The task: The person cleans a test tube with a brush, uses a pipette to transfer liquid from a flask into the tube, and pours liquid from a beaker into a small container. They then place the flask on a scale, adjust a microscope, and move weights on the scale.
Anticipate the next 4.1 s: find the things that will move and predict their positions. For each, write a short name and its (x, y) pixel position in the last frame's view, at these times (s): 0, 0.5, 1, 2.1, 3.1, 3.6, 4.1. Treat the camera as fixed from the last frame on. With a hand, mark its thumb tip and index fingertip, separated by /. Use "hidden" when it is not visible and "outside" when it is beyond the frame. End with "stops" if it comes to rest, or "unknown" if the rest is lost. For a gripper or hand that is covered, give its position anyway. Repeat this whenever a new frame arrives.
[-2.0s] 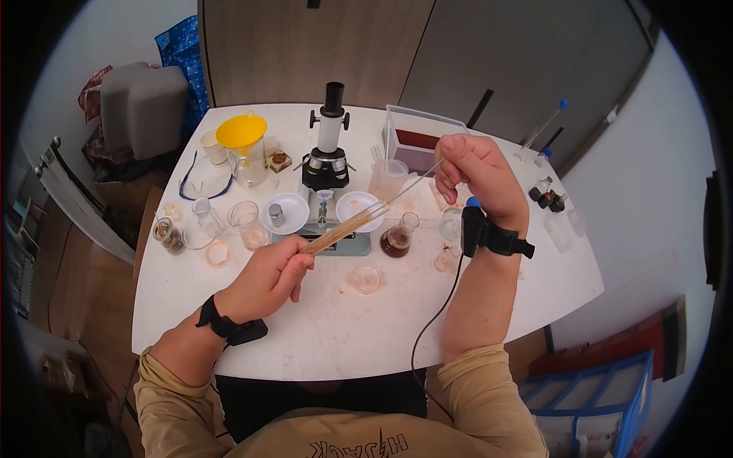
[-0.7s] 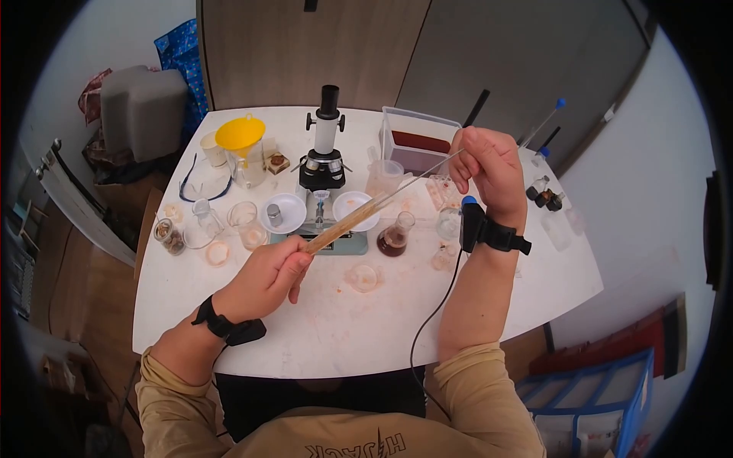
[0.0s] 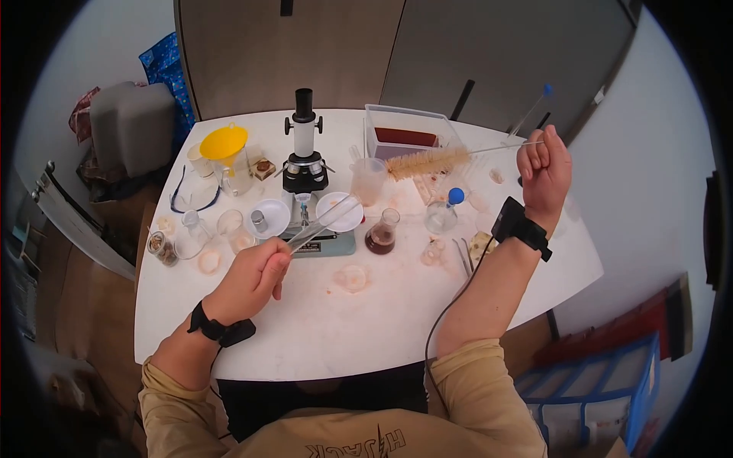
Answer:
test tube brush with tan bristles: (447, 159) (423, 172) (421, 177) (316, 235) (466, 160) (410, 168) (420, 174)
right hand: (555, 126)/(549, 162) (535, 116)/(530, 155) (530, 114)/(527, 155) (388, 142)/(407, 183) (571, 141)/(561, 173) (527, 118)/(522, 156) (534, 120)/(530, 159)

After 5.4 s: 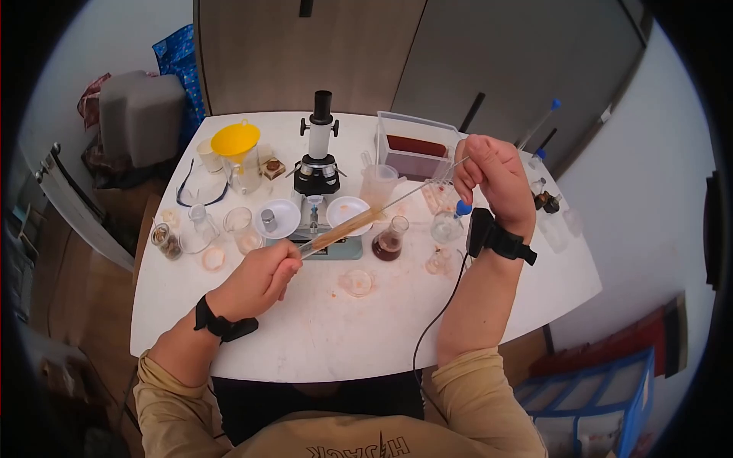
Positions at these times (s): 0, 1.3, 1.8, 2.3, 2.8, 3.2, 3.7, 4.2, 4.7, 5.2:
test tube brush with tan bristles: (366, 218) (331, 230) (463, 169) (422, 182) (422, 184) (427, 187) (415, 196) (361, 217) (324, 235) (352, 223)
right hand: (472, 134)/(479, 176) (434, 144)/(442, 189) (570, 152)/(559, 186) (537, 137)/(528, 173) (537, 139)/(529, 175) (539, 139)/(531, 174) (528, 136)/(521, 173) (462, 136)/(470, 178) (396, 157)/(417, 197) (465, 147)/(472, 190)

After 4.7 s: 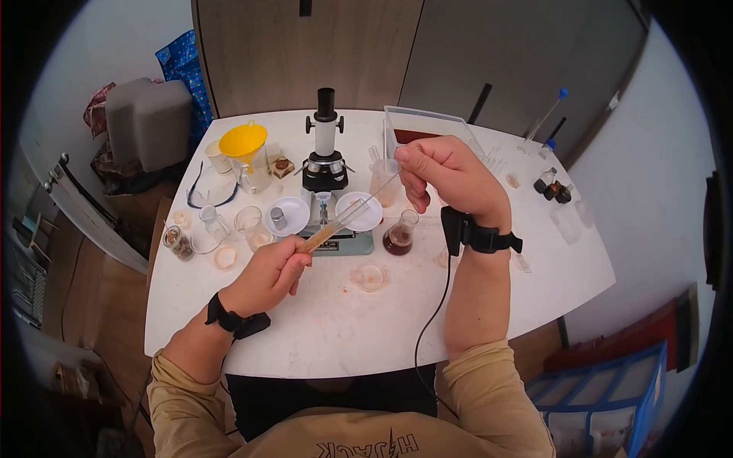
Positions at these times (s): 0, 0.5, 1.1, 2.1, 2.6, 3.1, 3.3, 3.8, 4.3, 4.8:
test tube brush with tan bristles: (330, 230) (361, 218) (427, 191) (434, 187) (433, 187) (373, 219) (353, 222) (332, 233) (342, 236) (374, 222)
right hand: (398, 150)/(422, 190) (467, 137)/(477, 180) (543, 127)/(539, 168) (548, 130)/(545, 168) (547, 128)/(544, 167) (478, 123)/(486, 166) (447, 132)/(459, 174) (412, 152)/(434, 190) (416, 156)/(439, 195) (462, 152)/(475, 189)

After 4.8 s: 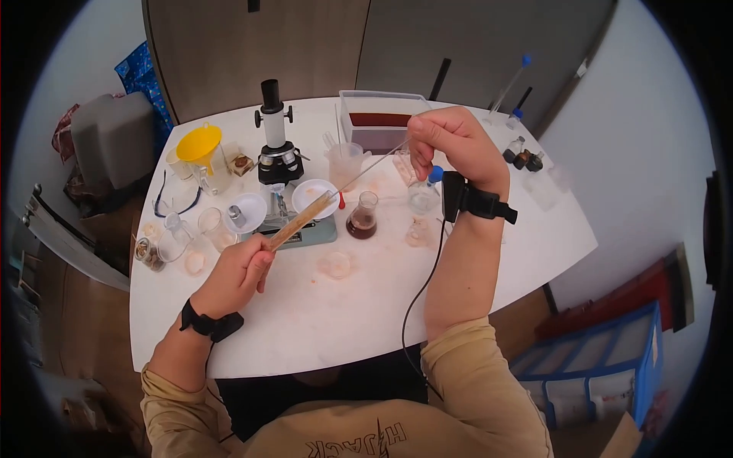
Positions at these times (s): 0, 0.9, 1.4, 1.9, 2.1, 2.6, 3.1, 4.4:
test tube brush with tan bristles: (317, 207) (349, 123) (270, 241) (274, 286) (269, 289) (278, 307) stops
clear glass test tube: (297, 224) (265, 191) (233, 178) (257, 187) (267, 193) (292, 224) (301, 214) (413, 148)
left hand: (269, 251)/(267, 262) (248, 241)/(255, 250) (222, 242)/(237, 244) (238, 245)/(250, 251) (245, 247)/(255, 254) (268, 260)/(270, 263) (265, 262)/(278, 244) (268, 261)/(276, 238)
right hand: (407, 124)/(428, 162) (471, 78)/(467, 119) (366, 158)/(377, 199) (336, 261)/(354, 278) (336, 271)/(353, 271) (305, 252)/(307, 232) (340, 184)/(339, 175) (427, 141)/(429, 132)

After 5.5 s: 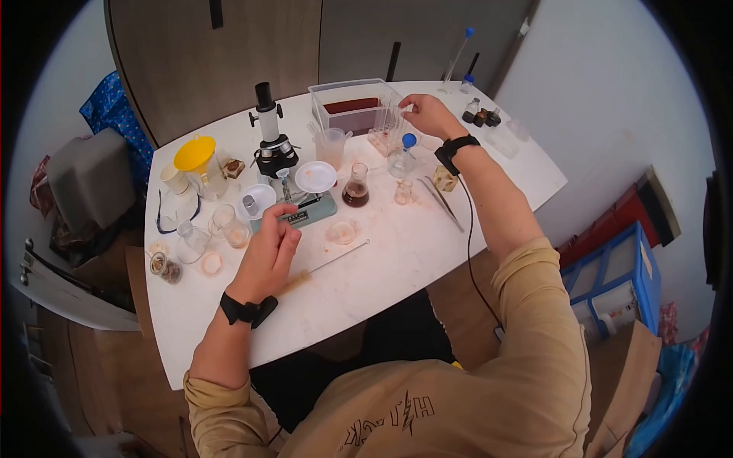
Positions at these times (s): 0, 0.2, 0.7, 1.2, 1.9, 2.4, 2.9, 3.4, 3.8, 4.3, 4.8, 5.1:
test tube brush with tan bristles: (306, 275) (306, 275) (306, 275) (306, 275) (323, 175) (338, 168) (330, 181) (330, 184) (326, 196) (313, 217) (308, 216) (307, 222)
clear glass test tube: (394, 124) (401, 117) (344, 155) (292, 178) (237, 171) (241, 206) (255, 216) (257, 217) (277, 222) (279, 235) (271, 236) (272, 240)
left hand: (297, 233)/(293, 212) (294, 231)/(293, 209) (292, 226)/(282, 197) (275, 218)/(281, 203) (217, 209)/(217, 185) (207, 225)/(213, 206) (225, 233)/(226, 215) (228, 236)/(230, 217) (241, 240)/(246, 220) (261, 253)/(246, 222) (260, 253)/(251, 240) (266, 256)/(254, 244)
right hand: (405, 115)/(404, 107) (409, 102)/(411, 99) (371, 116)/(371, 111) (317, 219)/(314, 206) (356, 178)/(353, 171) (372, 161)/(368, 156) (367, 170)/(360, 164) (366, 173)/(359, 168) (361, 183)/(353, 180) (349, 203)/(341, 198) (352, 195)/(346, 188) (351, 201)/(345, 196)

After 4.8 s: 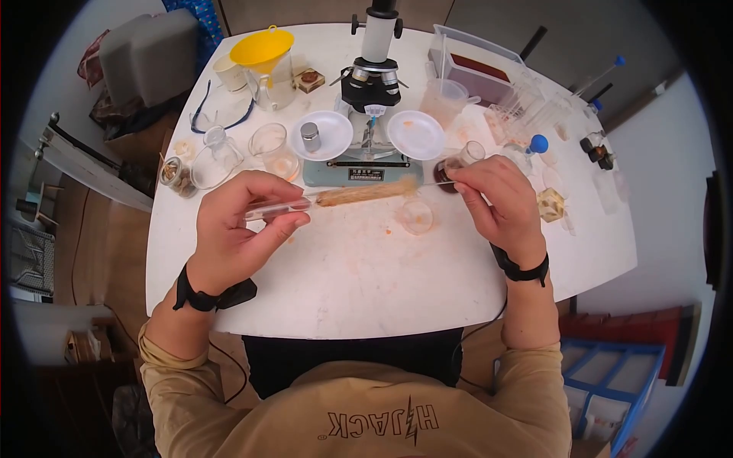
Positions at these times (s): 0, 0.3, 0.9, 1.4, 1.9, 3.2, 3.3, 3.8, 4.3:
test tube brush with tan bristles: (389, 190) (383, 196) (354, 223) (342, 212) (356, 210) (414, 165) stops
clear glass test tube: (324, 199) (324, 204) (342, 224) (335, 214) (328, 212) (255, 172) stops
left hand: (298, 217)/(292, 195) (305, 224)/(293, 201) (324, 242)/(318, 217) (320, 229)/(322, 207) (305, 227)/(308, 206) (211, 180)/(215, 165) (213, 181)/(217, 166) (211, 179)/(218, 167) (217, 178)/(221, 166)
right hand: (460, 185)/(459, 175) (455, 192)/(452, 185) (424, 217)/(419, 207) (426, 209)/(425, 204) (442, 206)/(444, 200) (491, 170)/(494, 171) stops

